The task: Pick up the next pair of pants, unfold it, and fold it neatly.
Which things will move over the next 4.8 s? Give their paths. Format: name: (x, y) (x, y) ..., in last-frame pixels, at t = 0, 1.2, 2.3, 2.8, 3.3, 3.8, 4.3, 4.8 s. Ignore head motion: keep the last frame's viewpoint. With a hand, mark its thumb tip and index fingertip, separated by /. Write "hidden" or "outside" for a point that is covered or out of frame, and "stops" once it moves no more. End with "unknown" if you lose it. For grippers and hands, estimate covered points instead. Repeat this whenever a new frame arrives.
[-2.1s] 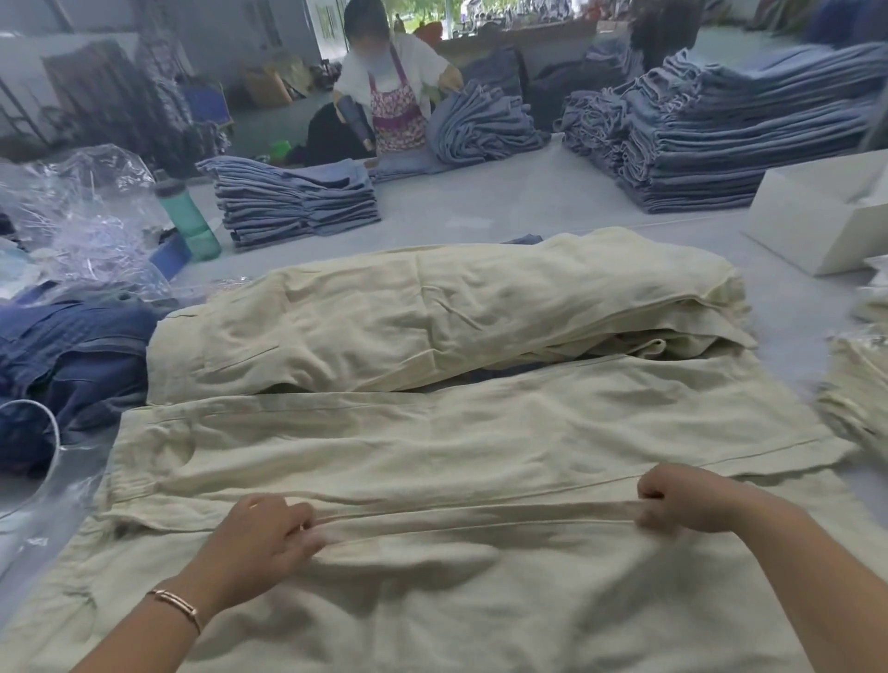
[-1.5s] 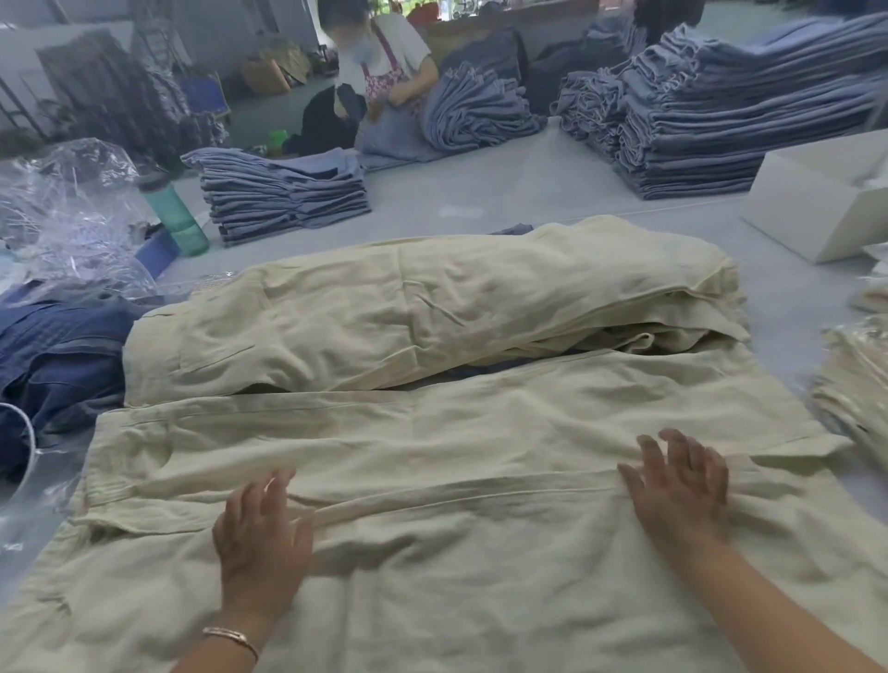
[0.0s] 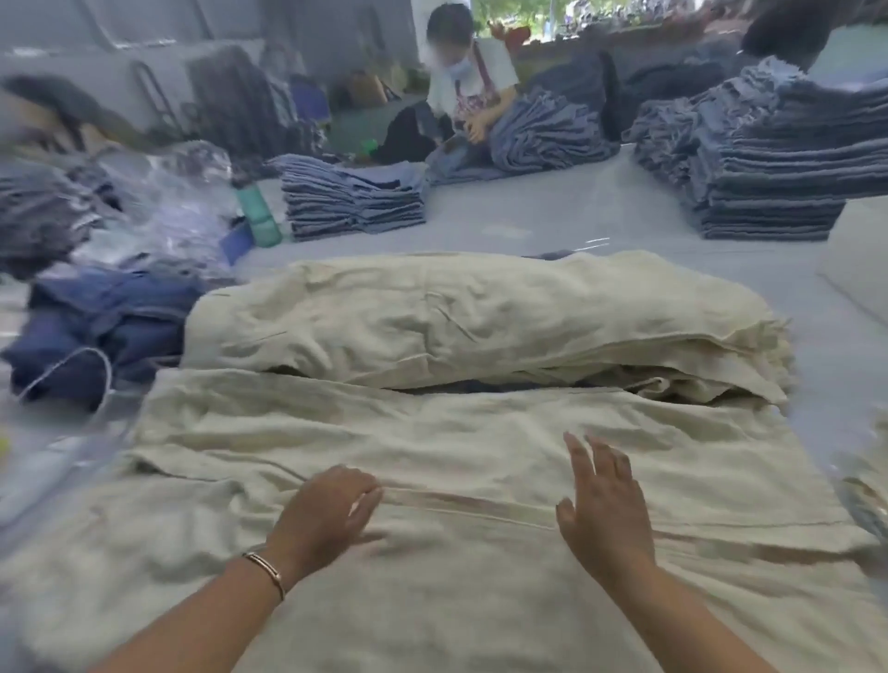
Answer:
cream pants: (465, 513) (331, 467) (321, 632) (281, 638) (489, 633) (651, 661) (509, 638) (408, 647)
left hand: (379, 489)/(382, 494) (187, 384)/(187, 372) outside (136, 568)/(157, 562) (579, 518)/(569, 508) (834, 584)/(835, 539) outside outside
right hand: (567, 497)/(570, 429) (378, 395)/(377, 388) outside outside (612, 649)/(625, 629) outside outside/(882, 643) outside

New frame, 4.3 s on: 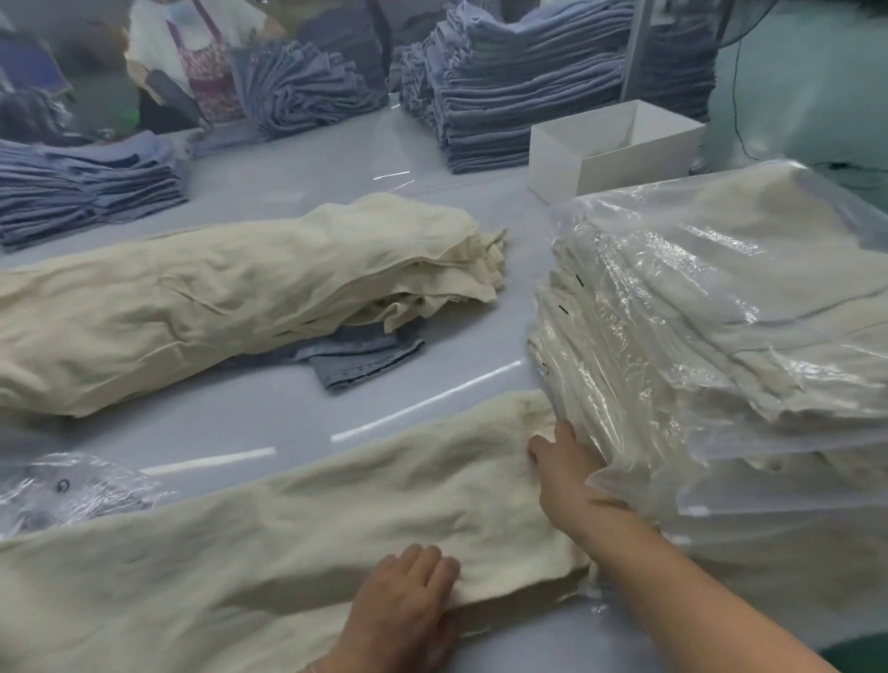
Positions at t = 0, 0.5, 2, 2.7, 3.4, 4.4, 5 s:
cream pants: (250, 569) (147, 624) (274, 499) (59, 590) (66, 594) (62, 594) (4, 598)
left hand: (452, 638)/(453, 582) (412, 631)/(415, 621) (332, 412)/(314, 375) (98, 426)/(179, 440) (120, 554)/(129, 540) (93, 568)/(137, 561) (18, 438)/(71, 427)
right hand: (563, 469)/(536, 448) (545, 482)/(551, 422) (574, 372)/(582, 316) (133, 490)/(141, 416) (246, 492)/(285, 431) outside/(83, 623) (259, 545)/(234, 471)

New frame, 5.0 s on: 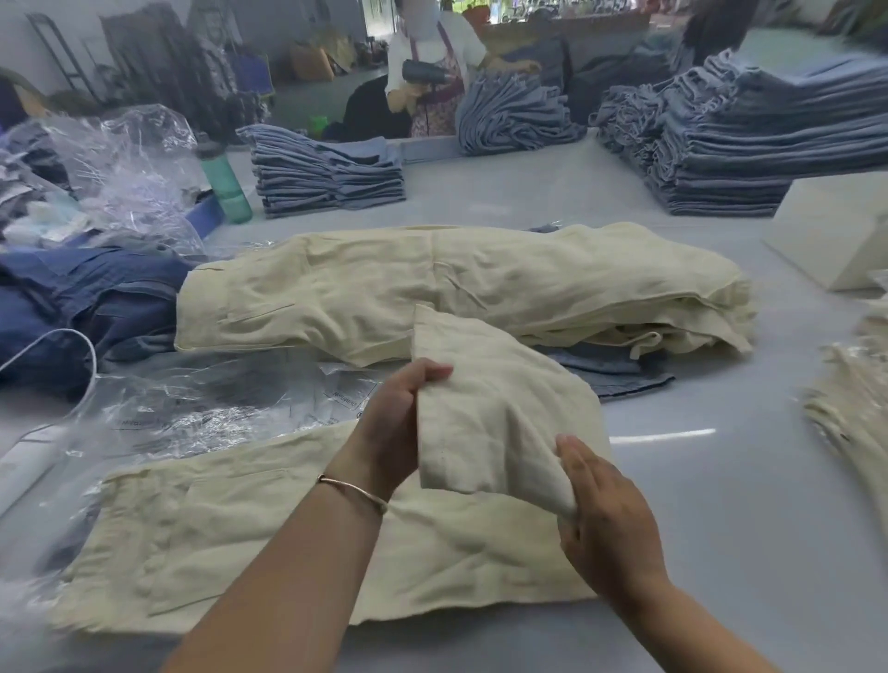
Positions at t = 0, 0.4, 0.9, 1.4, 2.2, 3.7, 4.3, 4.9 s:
cream pants: (402, 506) (382, 508) (380, 512) (386, 511) (449, 510) (571, 497) (573, 489) (576, 512)
left hand: (454, 379)/(486, 380) (400, 503)/(408, 490) (393, 480)/(391, 497) (514, 542)/(497, 497) (192, 565)/(128, 586) (489, 488)/(474, 461) (482, 482)/(470, 448) (545, 580)/(518, 545)
right hand: (579, 532)/(561, 455) (613, 552)/(585, 512) (669, 594)/(613, 531) (608, 476)/(602, 412) (452, 529)/(459, 530) (670, 475)/(664, 461) (673, 467)/(675, 459) (561, 455)/(575, 398)

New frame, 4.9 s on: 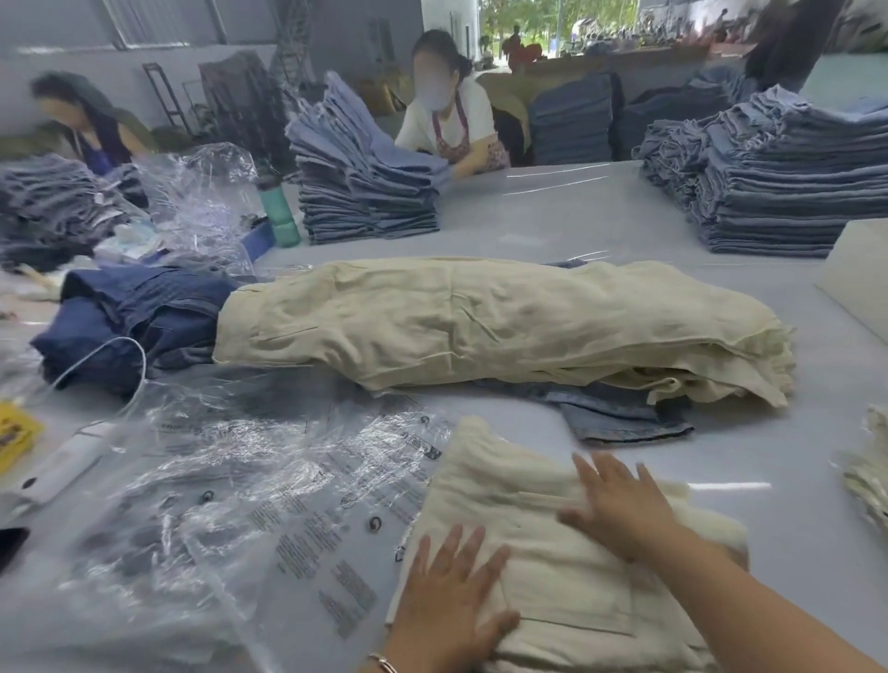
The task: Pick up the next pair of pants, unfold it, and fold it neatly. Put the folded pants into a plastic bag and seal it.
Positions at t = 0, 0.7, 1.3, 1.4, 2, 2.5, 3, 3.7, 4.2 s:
cream pants: (562, 562) (560, 577) (546, 569) (544, 573) (656, 495) (799, 541) (717, 617) (756, 566) (714, 530)
clear plastic zip bag: (319, 534) (319, 534) (319, 534) (331, 575) (329, 471) (494, 534) (503, 518) (679, 491) (666, 460)
left hand: (517, 630)/(499, 589) (516, 620)/(503, 533) (229, 660)/(280, 631) outside/(267, 651) (240, 434)/(209, 465) (581, 553)/(588, 566) (574, 449)/(577, 468) (758, 543)/(753, 474) (588, 461)/(599, 460)
right hand: (552, 499)/(574, 440) (566, 586)/(554, 521) (601, 660)/(569, 609) (601, 654)/(569, 610) (639, 500)/(648, 494) (755, 510)/(762, 473) (752, 644)/(711, 540) (754, 559)/(742, 519) (744, 533)/(730, 499)

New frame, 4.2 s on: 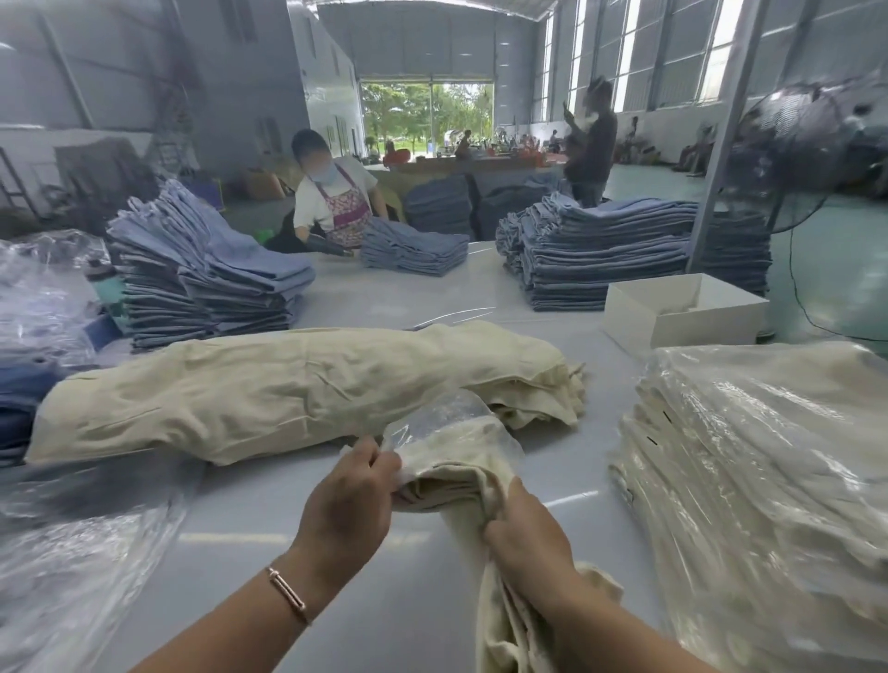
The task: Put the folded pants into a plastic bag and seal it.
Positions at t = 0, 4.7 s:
cream pants: (486, 520) (443, 536)
clear plastic zip bag: (423, 465) (439, 555)
left hand: (380, 481)/(389, 479) outside/(378, 612)
right hand: (502, 517)/(498, 494) outside/(505, 607)

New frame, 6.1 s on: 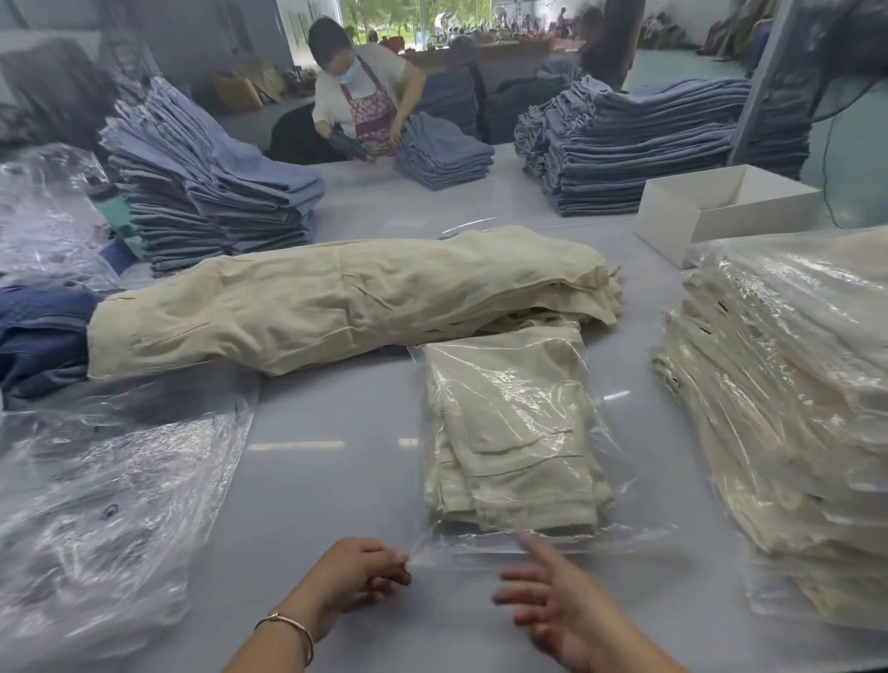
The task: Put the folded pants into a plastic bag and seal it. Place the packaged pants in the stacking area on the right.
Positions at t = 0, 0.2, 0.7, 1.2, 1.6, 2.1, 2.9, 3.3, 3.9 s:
cream pants: (511, 430) (511, 430) (511, 430) (511, 430) (496, 433) (566, 374) outside outside hidden
clear plastic zip bag: (516, 444) (510, 445) (490, 450) (492, 453) (496, 447) (590, 372) outside outside hidden
left hand: (407, 559)/(406, 565) (404, 556)/(404, 560) (388, 551)/(385, 564) (377, 550)/(368, 562) (420, 459)/(408, 470) (511, 369)/(533, 377) outside (723, 324)/(713, 320) (311, 353)/(310, 353)
right hand: (511, 531)/(500, 580) (409, 548)/(410, 570) (414, 543)/(415, 550) (667, 541)/(664, 559) (577, 444)/(605, 458) (601, 359)/(616, 368) outside (842, 266)/(829, 239) (416, 351)/(410, 337)

